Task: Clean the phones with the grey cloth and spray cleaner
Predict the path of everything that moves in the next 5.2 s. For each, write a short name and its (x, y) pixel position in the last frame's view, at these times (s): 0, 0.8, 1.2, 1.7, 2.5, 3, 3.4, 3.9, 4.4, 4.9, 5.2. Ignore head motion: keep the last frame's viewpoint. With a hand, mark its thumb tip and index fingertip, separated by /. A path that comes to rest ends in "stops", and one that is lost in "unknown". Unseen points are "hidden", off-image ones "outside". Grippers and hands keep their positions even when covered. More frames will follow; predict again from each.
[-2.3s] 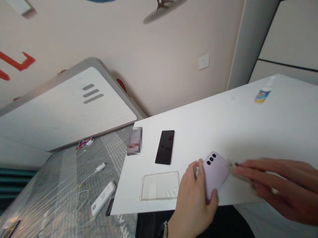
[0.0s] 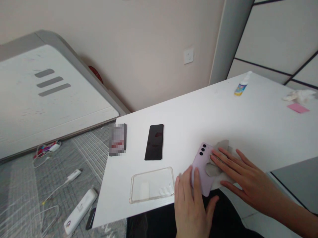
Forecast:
lilac smartphone: (205, 169) (203, 159) (207, 173) (207, 163) (208, 164) (207, 165) (207, 162) (207, 163) (206, 161) stops
grey cloth: (219, 161) (199, 186) (208, 151) (205, 163) (205, 166) (216, 163) (211, 173) (218, 152) (210, 172) (216, 168) (213, 178)
left hand: (206, 189)/(196, 170) (197, 185)/(198, 173) (199, 182)/(198, 170) (208, 187)/(192, 165) (212, 183)/(191, 164) (212, 184)/(191, 163) (207, 182)/(192, 163) (209, 182)/(192, 164) (212, 181)/(191, 164) (206, 179)/(206, 171) (205, 178)/(211, 176)
right hand: (221, 179)/(213, 157) (212, 192)/(199, 174) (213, 169)/(203, 154) (212, 186)/(196, 170) (211, 189)/(198, 165) (223, 203)/(209, 165) (223, 211)/(208, 171) (215, 191)/(206, 159) (221, 201)/(204, 174) (217, 167)/(206, 154) (217, 175)/(207, 167)

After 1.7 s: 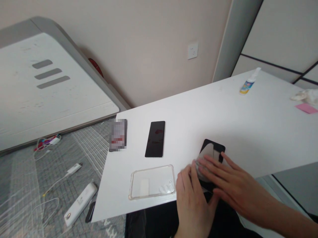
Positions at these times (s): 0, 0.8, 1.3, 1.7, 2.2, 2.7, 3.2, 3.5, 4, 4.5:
grey cloth: (207, 162) (207, 164) (218, 161) (212, 172) (221, 151) (212, 171) (217, 166) (214, 177) (218, 185) (222, 190)
left hand: (209, 185)/(194, 163) (213, 182)/(192, 162) (213, 183)/(192, 161) (208, 180)/(193, 161) (210, 180)/(193, 162) (213, 180)/(193, 162) (207, 178)/(208, 170) (207, 177)/(214, 175) (170, 195)/(177, 195) (184, 167)/(178, 171)
right hand: (213, 185)/(198, 168) (213, 188)/(200, 164) (224, 202)/(211, 164) (224, 210)/(210, 169) (217, 190)/(209, 157) (223, 201)/(206, 173) (219, 166)/(208, 153) (219, 175)/(210, 166) (259, 174)/(240, 163) (245, 149)/(229, 140)

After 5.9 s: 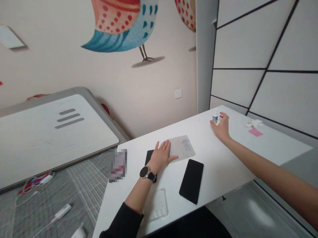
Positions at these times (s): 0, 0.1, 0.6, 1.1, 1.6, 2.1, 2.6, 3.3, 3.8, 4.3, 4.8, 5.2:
small spray cleaner bottle: (216, 118) (216, 118) (189, 142) (189, 146) (185, 139) (183, 142) (184, 144) (182, 143) (182, 145) (186, 144) stops
left hand: (177, 156)/(173, 143) (178, 160)/(172, 145) (132, 202)/(134, 190) (127, 206)/(129, 195) (128, 206)/(129, 195) stops
right hand: (211, 117)/(216, 111) (209, 115)/(213, 111) (183, 136)/(179, 134) (183, 139)/(177, 133) (182, 142)/(178, 138) (182, 143)/(176, 139) (181, 146)/(173, 143) (179, 146)/(172, 142) (180, 147)/(174, 145) (182, 146)/(177, 144) stops

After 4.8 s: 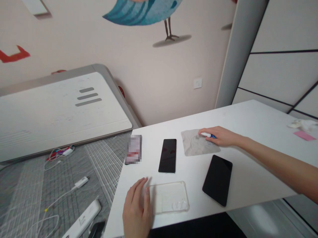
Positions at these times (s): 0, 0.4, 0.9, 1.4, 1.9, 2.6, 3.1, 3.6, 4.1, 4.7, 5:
grey cloth: (199, 143) (199, 143) (199, 143) (199, 143) (199, 143) (211, 138) (263, 135) (216, 160) (210, 171) (211, 179) (213, 179)
small spray cleaner bottle: (210, 136) (210, 136) (247, 115) (252, 109) stops
right hand: (205, 138)/(198, 135) (204, 139)/(198, 136) (238, 117)/(238, 109) (245, 106)/(246, 105) (224, 133)/(224, 128) (211, 129)/(206, 136) (262, 132)/(268, 116) (221, 203)/(209, 172) (226, 208)/(209, 178) (234, 224)/(211, 184) (235, 229)/(210, 187)

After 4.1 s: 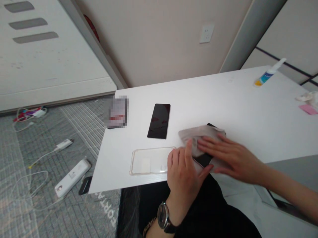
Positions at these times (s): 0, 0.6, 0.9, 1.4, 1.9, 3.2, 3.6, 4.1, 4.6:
grey cloth: (202, 139) (201, 146) (203, 146) (206, 146) (202, 146) (210, 129) (207, 145) (210, 142) (213, 134)
left hand: (211, 162)/(189, 141) (213, 164)/(189, 142) (213, 162)/(190, 142) (212, 162)/(191, 142) (208, 160)/(191, 144) (211, 162)/(190, 144) (211, 162)/(191, 144) (210, 161)/(196, 154) (211, 161)/(195, 151)
right hand: (211, 171)/(201, 145) (216, 183)/(202, 151) (217, 186)/(201, 153) (222, 178)/(208, 150) (215, 178)/(203, 148) (212, 169)/(204, 141) (214, 185)/(203, 150) (215, 159)/(205, 140) (208, 159)/(203, 130)

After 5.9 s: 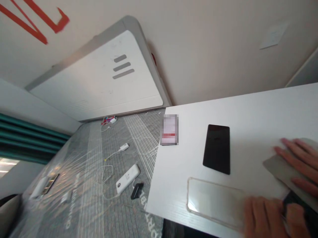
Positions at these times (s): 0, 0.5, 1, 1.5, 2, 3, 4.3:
lilac smartphone: (301, 200) (307, 209) (314, 219) (309, 219) (306, 219) outside outside
grey cloth: (317, 189) (297, 186) outside outside outside outside outside

